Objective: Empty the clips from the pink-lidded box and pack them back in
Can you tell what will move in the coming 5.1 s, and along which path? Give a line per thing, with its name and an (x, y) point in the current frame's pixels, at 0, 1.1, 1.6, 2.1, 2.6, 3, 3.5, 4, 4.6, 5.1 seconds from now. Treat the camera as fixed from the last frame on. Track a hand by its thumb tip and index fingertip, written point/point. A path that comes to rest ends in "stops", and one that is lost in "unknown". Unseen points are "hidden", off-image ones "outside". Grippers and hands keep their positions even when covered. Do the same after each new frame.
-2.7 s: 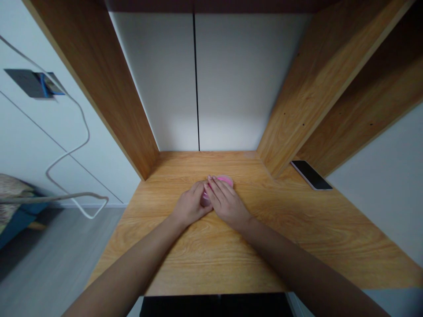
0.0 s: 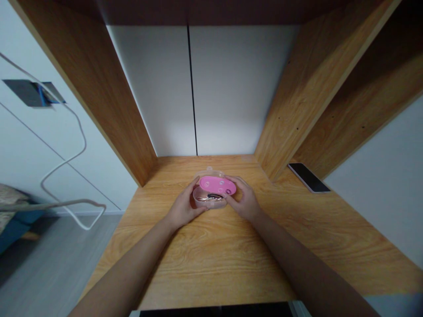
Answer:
clear plastic box with hinged lid: (210, 198) (204, 189) (204, 188) (204, 188) (204, 187) (204, 187) (205, 187) (205, 187) (207, 186) (209, 186)
pink oval tray: (217, 185) (236, 182) (233, 184) (238, 177) (246, 175) (252, 174) (255, 176) (263, 178) stops
small dark hair tie: (228, 191) hidden hidden (237, 193) stops
small pale pink hair tie: (221, 184) hidden hidden (232, 190) stops
left hand: (208, 209)/(199, 177) (203, 202)/(192, 174) (203, 202)/(193, 174) (202, 202)/(193, 174) (203, 202)/(192, 175) (203, 202)/(193, 174) (203, 200)/(192, 175) (202, 199)/(195, 177) (204, 199)/(191, 172) (204, 201)/(191, 173)
right hand: (224, 193)/(224, 177) (243, 183)/(241, 173) (237, 189)/(233, 185) (244, 181)/(242, 173) unknown

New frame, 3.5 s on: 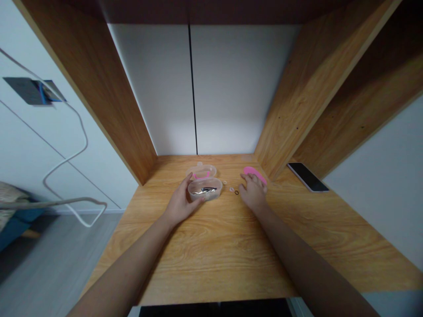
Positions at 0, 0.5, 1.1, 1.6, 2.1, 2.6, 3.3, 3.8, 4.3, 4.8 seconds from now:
clear plastic box with hinged lid: (205, 186) (205, 186) (207, 185) (209, 185) (209, 189) (212, 190) (213, 190) (214, 189) (209, 182) (201, 177)
left hand: (203, 198)/(192, 174) (203, 197)/(195, 176) (204, 198)/(191, 171) (204, 200)/(191, 171) (204, 203)/(201, 179) (201, 202)/(205, 182) (200, 200)/(206, 181) (202, 200)/(206, 182) (201, 197)/(199, 179) (198, 193)/(193, 176)
right hand: (243, 184)/(242, 175) (242, 185)/(252, 177) (225, 190)/(225, 173) (220, 198)/(220, 177) (228, 189)/(222, 184) (235, 190)/(228, 192) (239, 189)/(232, 196) (238, 189)/(230, 186) (239, 183)/(232, 181) (218, 200)/(217, 185)

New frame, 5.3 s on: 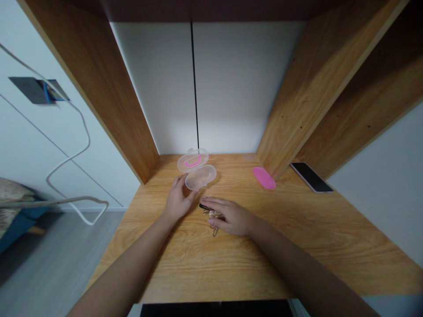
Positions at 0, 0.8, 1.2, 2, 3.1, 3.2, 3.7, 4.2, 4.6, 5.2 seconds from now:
clear plastic box with hinged lid: (199, 173) (215, 181) (223, 176) (225, 174) (224, 173) (222, 174) (221, 175) (221, 175) (220, 175) (220, 178)
pink oval tray: (264, 178) (264, 178) (264, 178) (250, 167) (191, 186) (191, 186) (191, 185) (187, 185) stops
left hand: (198, 189)/(193, 174) (203, 195)/(201, 179) (208, 203)/(213, 196) (207, 204)/(214, 198) (192, 194)/(189, 178) (190, 194)/(188, 178) (191, 192)/(197, 181) (197, 199)/(206, 198) (199, 202)/(207, 202) (199, 201)/(207, 201)
right hand: (209, 222)/(200, 202) (223, 192)/(221, 185) (231, 185)/(231, 174) (256, 175)/(253, 170) (232, 184)/(234, 167) (233, 185)/(234, 167) (239, 184)/(241, 166) (241, 181)/(242, 169) (234, 182)/(235, 167) (230, 192)/(231, 184)

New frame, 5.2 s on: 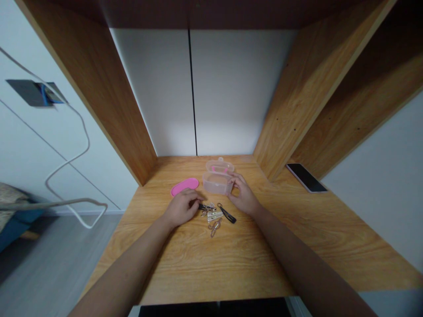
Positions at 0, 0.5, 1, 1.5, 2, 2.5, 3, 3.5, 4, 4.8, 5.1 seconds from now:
black hair clip: (207, 207) (206, 207) (205, 205) (201, 198) (197, 193) (194, 190) (199, 196) (207, 195) (206, 194) (201, 189) (200, 187)
black hair clip: (228, 215) (228, 215) (228, 215) (228, 215) (228, 215) (229, 209) (221, 204) (211, 193) (209, 196) (203, 190) (202, 189)
left hand: (197, 202)/(205, 202) (201, 209)/(208, 204) (199, 209)/(209, 202) (196, 198)/(202, 190) (193, 191)/(195, 179) (196, 191)/(199, 187) (198, 192)/(199, 190) (202, 195)/(201, 191) (204, 198)/(206, 190) (196, 188)/(196, 187) (194, 188)/(196, 188)
right hand: (228, 193)/(228, 185) (229, 193)/(225, 177) (228, 193)/(225, 176) (228, 189)/(227, 174) (225, 200)/(226, 196) (226, 211)/(223, 210) (220, 197)/(218, 197) (217, 194)/(221, 194) (217, 197)/(218, 198) (227, 187)/(227, 175) (226, 188)/(226, 182)

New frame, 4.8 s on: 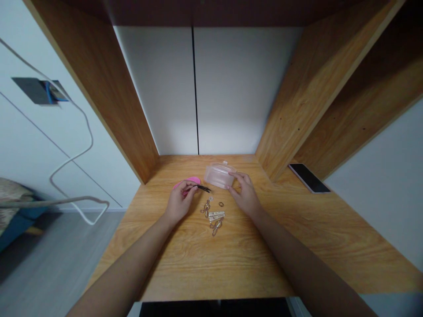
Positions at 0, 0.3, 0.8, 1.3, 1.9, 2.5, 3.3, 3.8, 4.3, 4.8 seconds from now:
clear plastic box with hinged lid: (219, 176) (218, 178) (214, 181) (211, 183) (212, 184) stops
black hair clip: (205, 189) (204, 188) (203, 182) (206, 188) (208, 186) (214, 187) stops
cream and gold hair clip: (217, 213) (217, 213) (217, 213) (217, 213) (217, 213) (217, 213) (214, 213) (217, 216) (216, 215) (216, 203)
left hand: (197, 187)/(198, 186) (196, 187)/(198, 187) (195, 186)/(194, 184) (198, 187)/(199, 186) (200, 188)/(202, 182) (201, 193)/(204, 182) (199, 195)/(198, 195) (200, 198)/(202, 198) (203, 204)/(205, 206) (214, 213)/(213, 209)
right hand: (229, 186)/(229, 174) (228, 187)/(228, 182) (225, 190)/(225, 188) (223, 192)/(223, 190) (224, 193)/(223, 190) (226, 192)/(225, 185) (215, 217)/(214, 213) (213, 223)/(211, 217) (215, 220)/(211, 216) (213, 207)/(211, 202)

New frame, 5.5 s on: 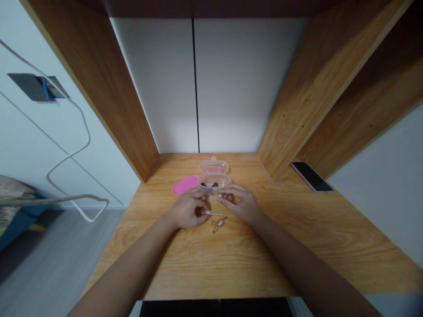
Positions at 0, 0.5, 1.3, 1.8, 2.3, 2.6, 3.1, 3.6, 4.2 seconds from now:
cream and gold hair clip: (213, 213) (214, 206) (206, 206) (206, 207) (207, 209) (209, 211) (209, 206) (211, 201) (212, 206)
cream and gold hair clip: (221, 195) (221, 200) (216, 205) (213, 209) (215, 211) (213, 212) (213, 204) stops
left hand: (209, 216)/(210, 213) (210, 205)/(211, 200) (209, 202)/(209, 194) (209, 203)/(208, 197) (210, 205)/(210, 200) (211, 208)/(211, 201) (212, 203)/(210, 198) (214, 210)/(213, 190) (212, 201)/(210, 194)

